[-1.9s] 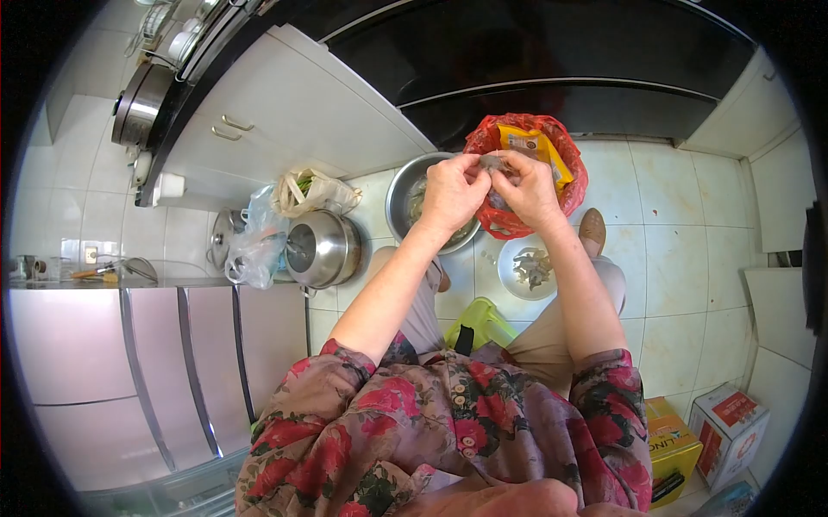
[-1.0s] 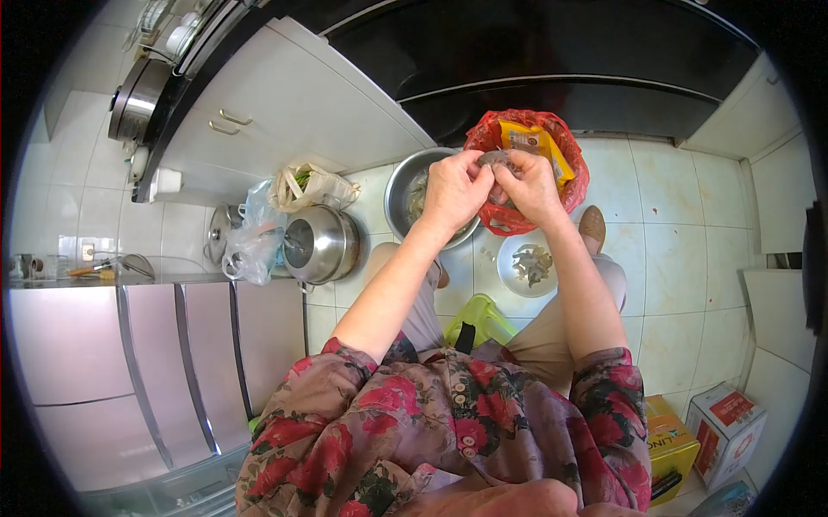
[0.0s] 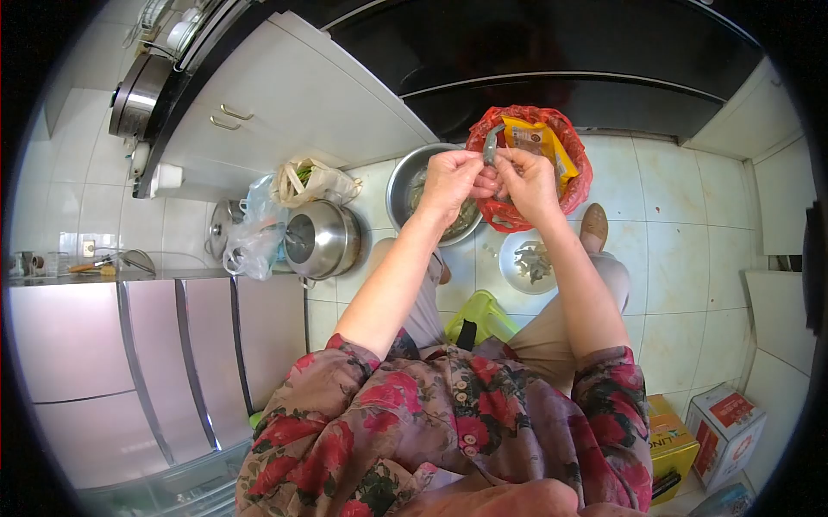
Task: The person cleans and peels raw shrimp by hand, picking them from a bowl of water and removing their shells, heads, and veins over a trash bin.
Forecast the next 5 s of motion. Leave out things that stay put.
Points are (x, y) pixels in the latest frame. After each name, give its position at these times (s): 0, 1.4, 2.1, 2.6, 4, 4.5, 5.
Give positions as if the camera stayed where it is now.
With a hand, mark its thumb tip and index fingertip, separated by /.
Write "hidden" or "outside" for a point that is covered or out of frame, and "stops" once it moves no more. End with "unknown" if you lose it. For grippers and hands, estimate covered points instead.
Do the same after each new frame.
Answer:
raw grey shrimp: (490, 146) (494, 147) (501, 152) (513, 162) (498, 149) stops
left hand: (483, 162)/(492, 165) (487, 163)/(493, 164) (487, 160)/(488, 151) (491, 166)/(489, 162) (487, 148)/(497, 141) (486, 146)/(492, 138) (488, 146)/(489, 135)
right hand: (493, 164)/(491, 162) (498, 159)/(493, 162) (505, 159)/(501, 165) (520, 170)/(518, 179) (512, 138)/(503, 145) (505, 142)/(500, 148) (498, 146)/(491, 151)

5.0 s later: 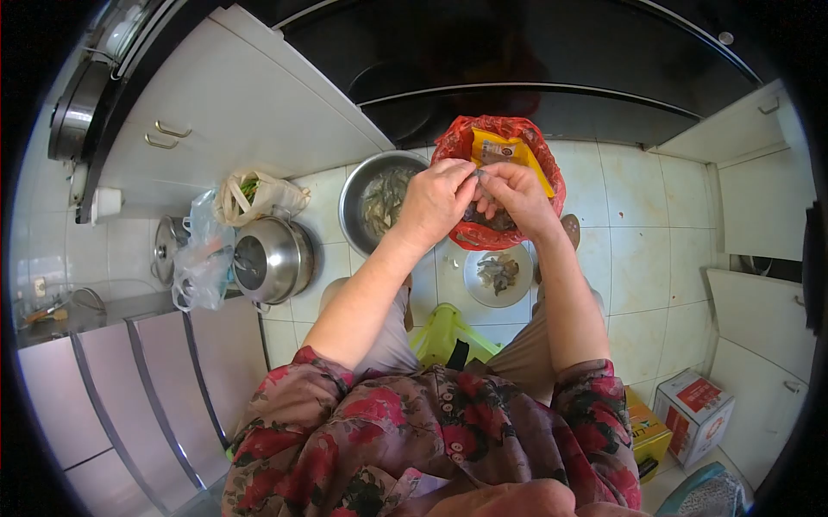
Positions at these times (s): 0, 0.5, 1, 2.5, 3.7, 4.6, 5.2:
raw grey shrimp: (479, 176) (475, 177) (478, 179) (478, 191) (476, 192) (479, 174) (489, 160)
left hand: (473, 180)/(474, 166) (468, 185)/(472, 173) (469, 187)/(474, 172) (469, 192)/(473, 185) (468, 193)/(472, 198) (466, 177)/(471, 176) (478, 182)/(479, 171)
right hand: (483, 179)/(473, 182) (475, 181)/(466, 185) (477, 186)/(471, 192) (479, 196)/(470, 194) (484, 189)/(477, 184) (498, 152)/(495, 149) (488, 166)/(482, 184)

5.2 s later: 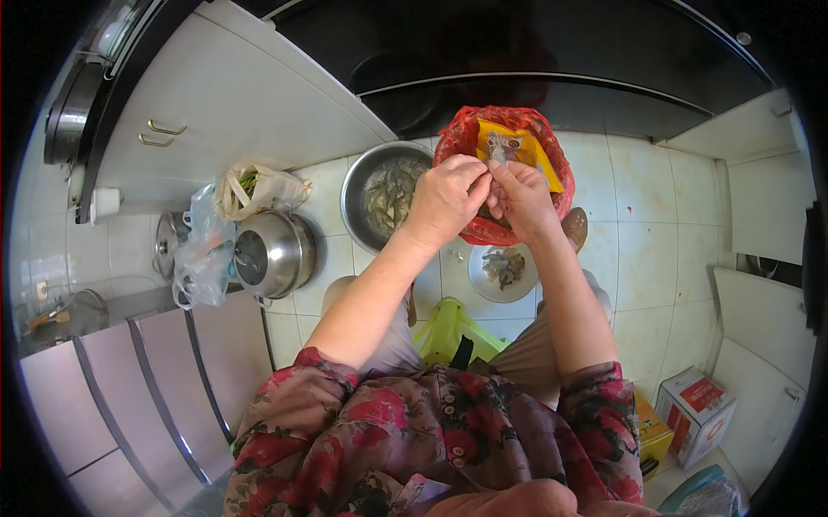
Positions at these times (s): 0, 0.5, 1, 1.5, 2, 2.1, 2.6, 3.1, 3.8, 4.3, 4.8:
raw grey shrimp: (497, 155) (491, 154) (491, 151) (493, 159) (494, 157) (493, 163) (498, 164) (504, 169) (500, 168) (502, 174) (490, 174)
left hand: (485, 178)/(485, 167) (469, 166)/(471, 160) (481, 170)/(479, 150) (477, 170)/(477, 162) (481, 168)/(478, 154) (479, 170)/(478, 154) (484, 173)/(487, 161) (484, 176)/(488, 164) (474, 169)/(485, 156) (489, 183)/(498, 170) (487, 180)/(492, 165)
right hand: (495, 161)/(489, 180) (486, 164)/(481, 175) (494, 180)/(493, 161) (486, 173)/(486, 168) (492, 174)/(492, 165) (490, 179)/(492, 164) (496, 179)/(496, 177) (502, 181)/(496, 196) (511, 177)/(498, 179) (512, 173)/(506, 172) (503, 174)/(497, 172)

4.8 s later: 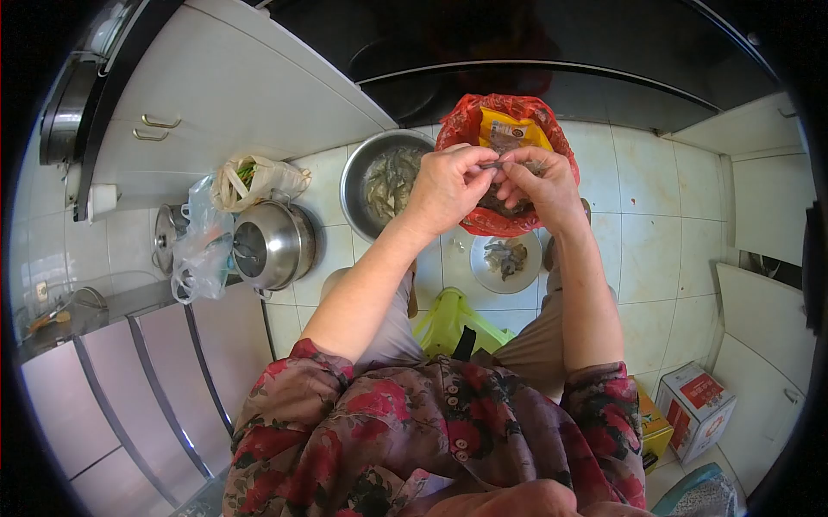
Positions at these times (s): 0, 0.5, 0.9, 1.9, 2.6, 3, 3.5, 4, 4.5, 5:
raw grey shrimp: (494, 164) (498, 167) (503, 178) (487, 192) (480, 164) (496, 157) (499, 159) (497, 169) (500, 176) (498, 181)
left hand: (491, 171)/(496, 156) (486, 172)/(496, 158) (484, 190)/(493, 171) (479, 189)/(482, 191) (470, 160)/(474, 164) (481, 160)/(483, 156) (492, 169)/(501, 157) (487, 179)/(492, 168) (489, 180)/(492, 170) (489, 191)/(492, 181)
right hand: (507, 165)/(501, 162) (505, 169)/(501, 179) (505, 185)/(500, 188) (495, 199)/(492, 198) (489, 179)/(491, 176) (509, 164)/(507, 160) (505, 167)/(504, 162) (501, 177)/(501, 171) (508, 182)/(505, 192) (504, 186)/(503, 201)

